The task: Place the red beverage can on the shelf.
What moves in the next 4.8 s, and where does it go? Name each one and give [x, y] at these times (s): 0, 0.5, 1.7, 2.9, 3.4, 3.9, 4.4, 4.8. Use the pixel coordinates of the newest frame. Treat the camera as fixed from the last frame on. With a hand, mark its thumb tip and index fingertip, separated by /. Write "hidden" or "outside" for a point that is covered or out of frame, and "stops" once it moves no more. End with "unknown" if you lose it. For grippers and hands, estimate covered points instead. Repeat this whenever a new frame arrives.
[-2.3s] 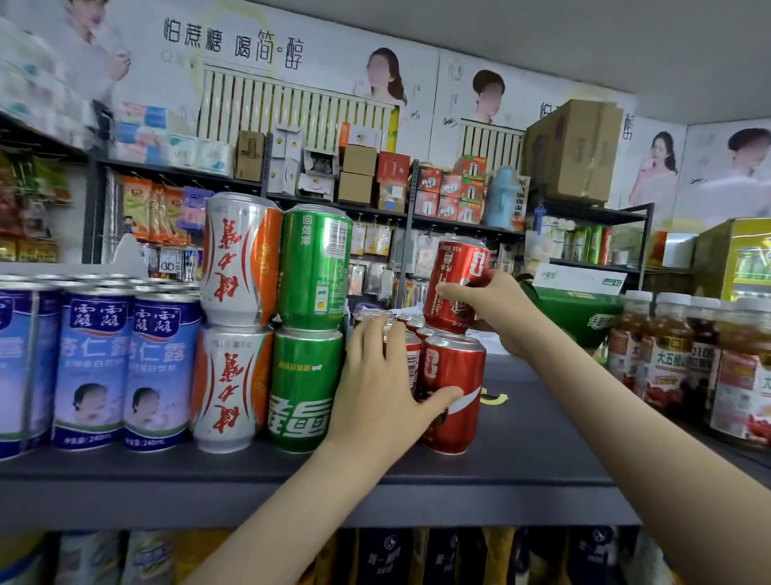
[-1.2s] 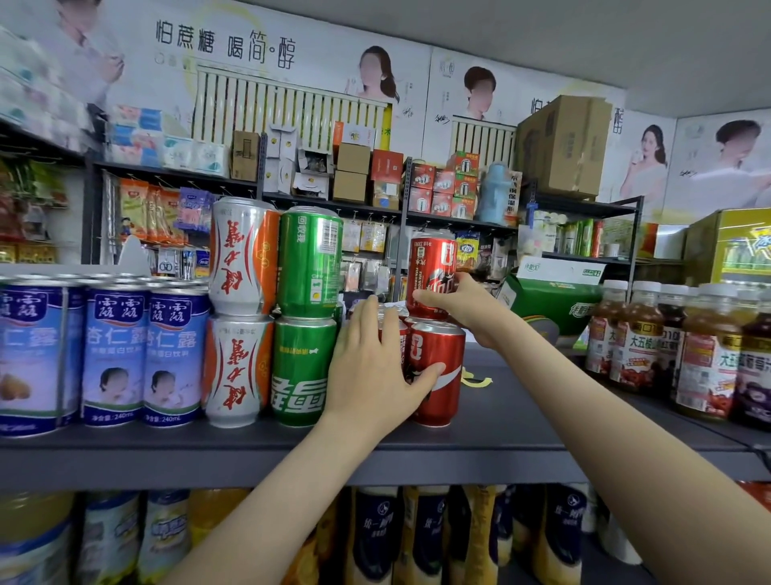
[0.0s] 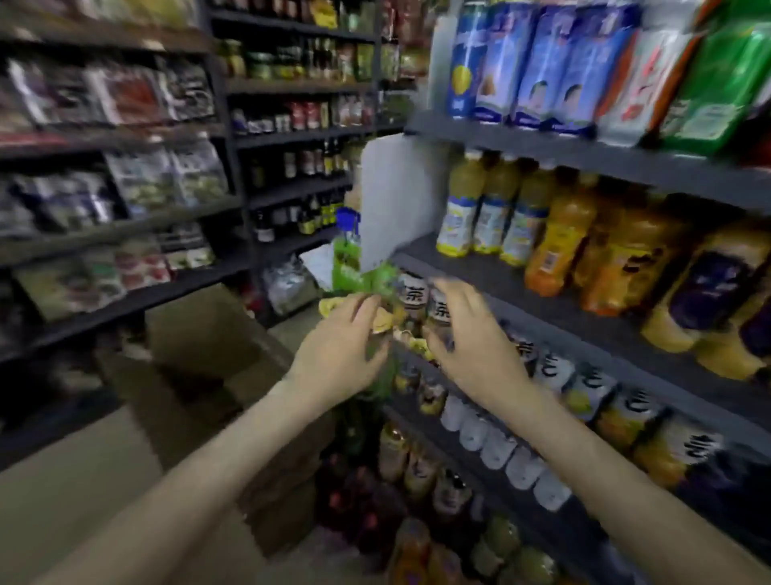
red cola can: hidden hidden [299, 429] [355, 303] [769, 277] outside outside outside
left hand: [390, 336]/[381, 300] [145, 368]/[139, 334] [196, 434]/[199, 421] [354, 327]/[368, 295] outside/[770, 247] outside outside outside
right hand: [422, 320]/[428, 273] [206, 353]/[201, 337] [290, 444]/[273, 442] [332, 313]/[361, 284] [709, 262]/outside outside outside outside

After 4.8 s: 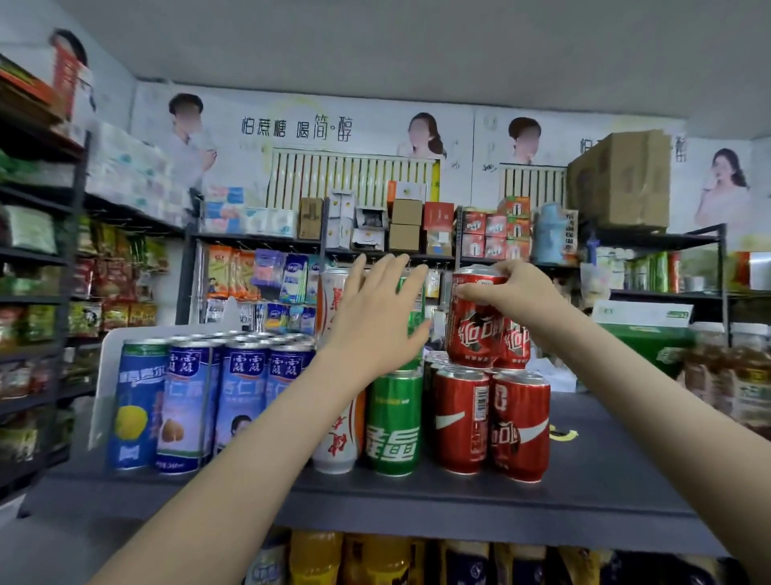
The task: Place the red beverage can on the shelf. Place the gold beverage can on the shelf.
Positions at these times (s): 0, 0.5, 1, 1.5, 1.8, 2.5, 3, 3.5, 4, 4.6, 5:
red cola can: [514, 341] [514, 341] [514, 341] [514, 341] [512, 326] [545, 315] [522, 328] stops
left hand: [434, 311]/[425, 251] [434, 305]/[422, 255] [457, 340]/[455, 288] [492, 354]/[457, 292] [492, 352]/[438, 306] [489, 353]/[433, 318] [488, 354]/[434, 320] [488, 355]/[434, 321] [495, 383]/[447, 330] outside/[580, 565] outside
right hand: [452, 288]/[476, 281] [440, 295]/[471, 278] [448, 291]/[467, 272] [520, 285]/[541, 276] [503, 322]/[531, 315] [525, 319]/[540, 301] [504, 338]/[518, 317] [496, 352]/[522, 318] [503, 377]/[538, 327] outside/[657, 559] outside

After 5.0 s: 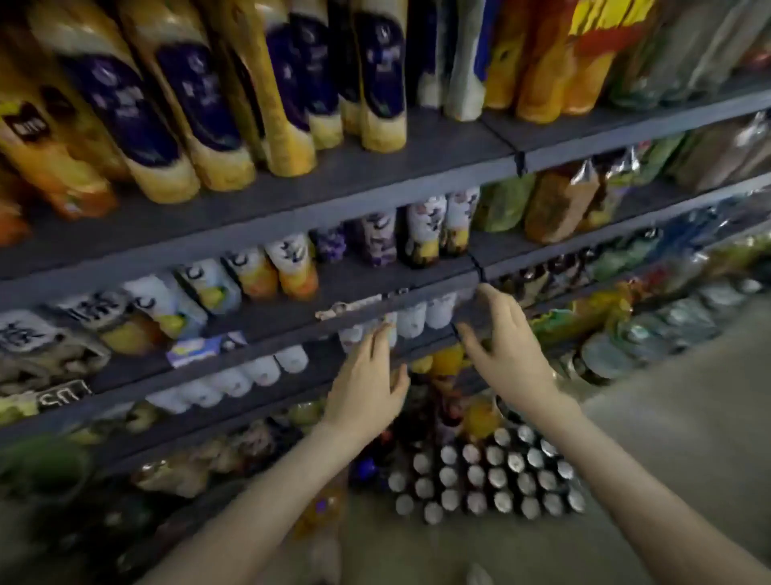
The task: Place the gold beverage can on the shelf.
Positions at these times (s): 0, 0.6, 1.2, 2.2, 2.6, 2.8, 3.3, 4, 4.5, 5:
gold Red Bull can: [432, 513] [432, 513] [433, 522] [558, 384] [679, 173] [769, 69] outside outside outside outside
gold Red Bull can: [476, 503] [476, 503] [476, 511] [634, 398] [740, 206] outside outside outside outside outside
left hand: [410, 355]/[392, 311] [431, 515]/[425, 490] [435, 541]/[428, 512] [560, 380]/[548, 357] [694, 132]/[655, 157] outside/[733, 48] outside outside outside outside
right hand: [459, 322]/[475, 282] [489, 518]/[498, 489] [475, 526]/[480, 501] [623, 415]/[633, 377] [770, 191]/[720, 172] outside/[755, 85] outside outside outside outside

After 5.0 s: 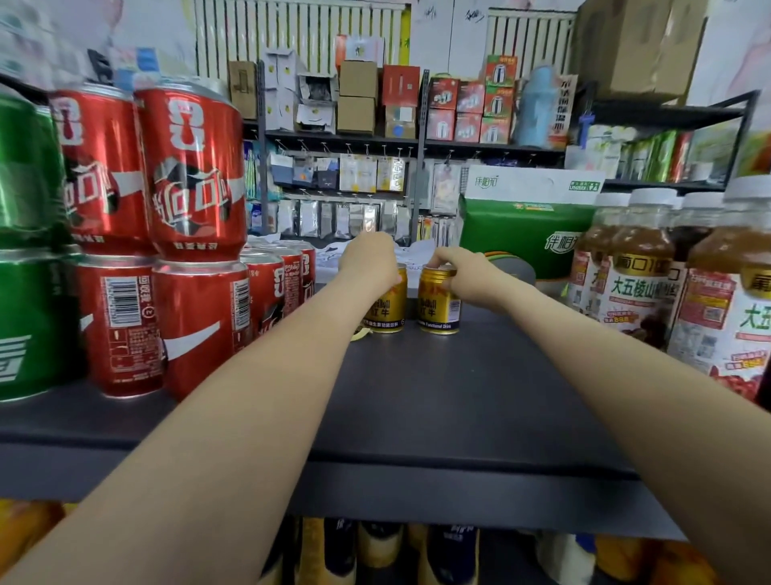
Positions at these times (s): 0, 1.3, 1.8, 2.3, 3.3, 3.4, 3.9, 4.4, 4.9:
gold Red Bull can: [384, 299] [364, 308] [357, 282] stops
gold Red Bull can: [438, 298] [404, 298] stops
left hand: [397, 270]/[382, 252] [362, 287]/[367, 252] [471, 391]/[447, 331] unknown
right hand: [454, 281]/[428, 275] [404, 305]/[408, 245] [481, 399]/[478, 321] outside outside outside outside outside outside

